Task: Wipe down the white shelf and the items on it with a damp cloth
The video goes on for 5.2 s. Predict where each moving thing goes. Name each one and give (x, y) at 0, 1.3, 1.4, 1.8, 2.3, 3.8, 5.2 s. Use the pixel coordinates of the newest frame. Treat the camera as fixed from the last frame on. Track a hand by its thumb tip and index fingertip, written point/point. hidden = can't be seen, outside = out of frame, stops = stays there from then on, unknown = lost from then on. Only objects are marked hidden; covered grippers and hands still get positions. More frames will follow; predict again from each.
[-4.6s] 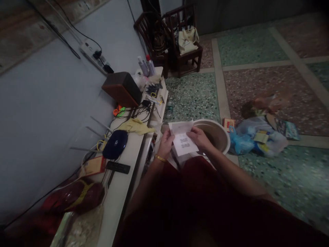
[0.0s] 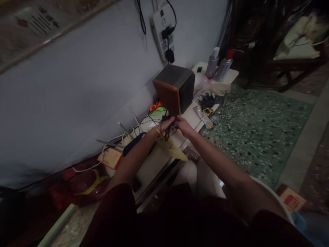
yellow cleaning cloth: (174, 150) (174, 150) (174, 150) (163, 141) (161, 118) (161, 118) (164, 111)
bundle of black cables with adapter: (168, 126) (96, 96) (97, 97) (96, 88) hidden (100, 84) (117, 81)
orange and green plastic toy: (157, 108) (151, 119) (147, 131) (146, 160) stops
left hand: (175, 115)/(179, 121) (85, 97)/(89, 90) (84, 97)/(89, 91) (82, 88)/(90, 81) unknown
right hand: (172, 123)/(170, 119) (154, 127)/(155, 128) (152, 137)/(152, 138) (158, 147)/(155, 140) (154, 127)/(151, 125) (150, 125)/(147, 122) (151, 115)/(150, 111)

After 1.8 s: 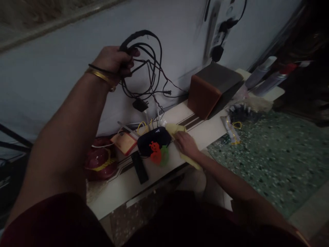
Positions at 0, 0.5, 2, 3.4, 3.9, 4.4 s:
yellow cleaning cloth: (181, 141) (183, 117) (183, 116) (188, 110) (209, 135) (196, 112)
bundle of black cables with adapter: (142, 67) hidden (148, 64) (164, 66) (162, 83) (158, 87)
right hand: (174, 145)/(172, 137) (173, 124)/(170, 120) (169, 121)/(166, 117) (172, 110)/(172, 106) (198, 128)/(195, 125) (188, 110)/(182, 107)

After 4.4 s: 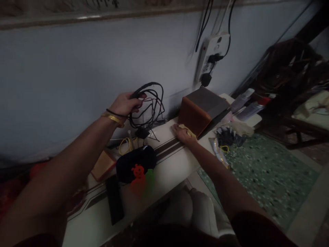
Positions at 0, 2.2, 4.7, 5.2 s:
yellow cleaning cloth: (187, 131) hidden (196, 163) (197, 166)
bundle of black cables with adapter: (147, 106) (167, 121) (157, 131) (157, 131)
silver and yellow packet: (219, 153) (219, 153) (171, 161) hidden
left hand: (142, 104)/(144, 99) (166, 125)/(168, 117) (178, 152)/(174, 154) (229, 144)/(230, 133)

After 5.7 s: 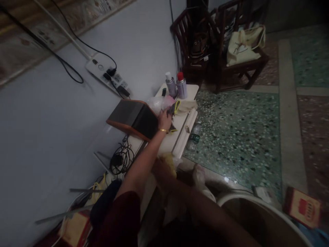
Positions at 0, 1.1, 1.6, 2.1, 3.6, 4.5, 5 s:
yellow cleaning cloth: (168, 163) (176, 135) (128, 124) (139, 114) (163, 141) (149, 128) (155, 121)
dark work gloves with yellow cuffs: (172, 113) (145, 172) (140, 175) stops
black and brown wooden speaker: (133, 119) (133, 119) (133, 119) (131, 126) (125, 132) (114, 138) (118, 135)
left hand: (169, 114)/(170, 109) (145, 173)/(143, 161) (108, 122)/(115, 118) (113, 120)/(113, 119) (125, 124)/(124, 120) (99, 150)/(97, 146) (107, 142)/(106, 137)
right hand: (151, 170)/(149, 167) (170, 130)/(170, 129) (108, 123)/(110, 119) (130, 107)/(135, 103) (163, 139)/(162, 136) (137, 130)/(136, 131) (148, 121)/(148, 117)

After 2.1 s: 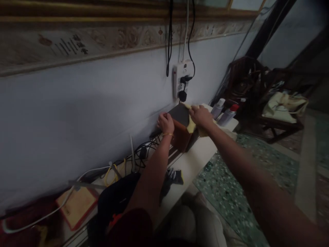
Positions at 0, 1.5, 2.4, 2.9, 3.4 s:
yellow cleaning cloth: (192, 121) (197, 154) (178, 134) (188, 132) (201, 151)
black and brown wooden speaker: (180, 128) (189, 133) (170, 132) (175, 131) (183, 126)
left hand: (167, 115)/(166, 114) (187, 125)/(185, 121) (156, 137)/(157, 133) (164, 133)/(166, 129) (191, 132)/(190, 131)
right hand: (190, 112)/(191, 110) (199, 154)/(196, 150) (169, 132)/(166, 131) (182, 128)/(181, 125) (192, 150)/(188, 146)

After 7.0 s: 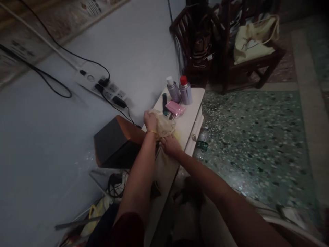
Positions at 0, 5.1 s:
yellow cleaning cloth: (174, 139) (184, 109)
crumpled beige plastic bag: (163, 124) (156, 138)
pink packet: (175, 108) (166, 126)
flat black strip: (164, 103) (153, 128)
left hand: (151, 114)/(153, 112) (165, 130)/(156, 126)
right hand: (160, 144)/(159, 139) (173, 110)/(175, 109)

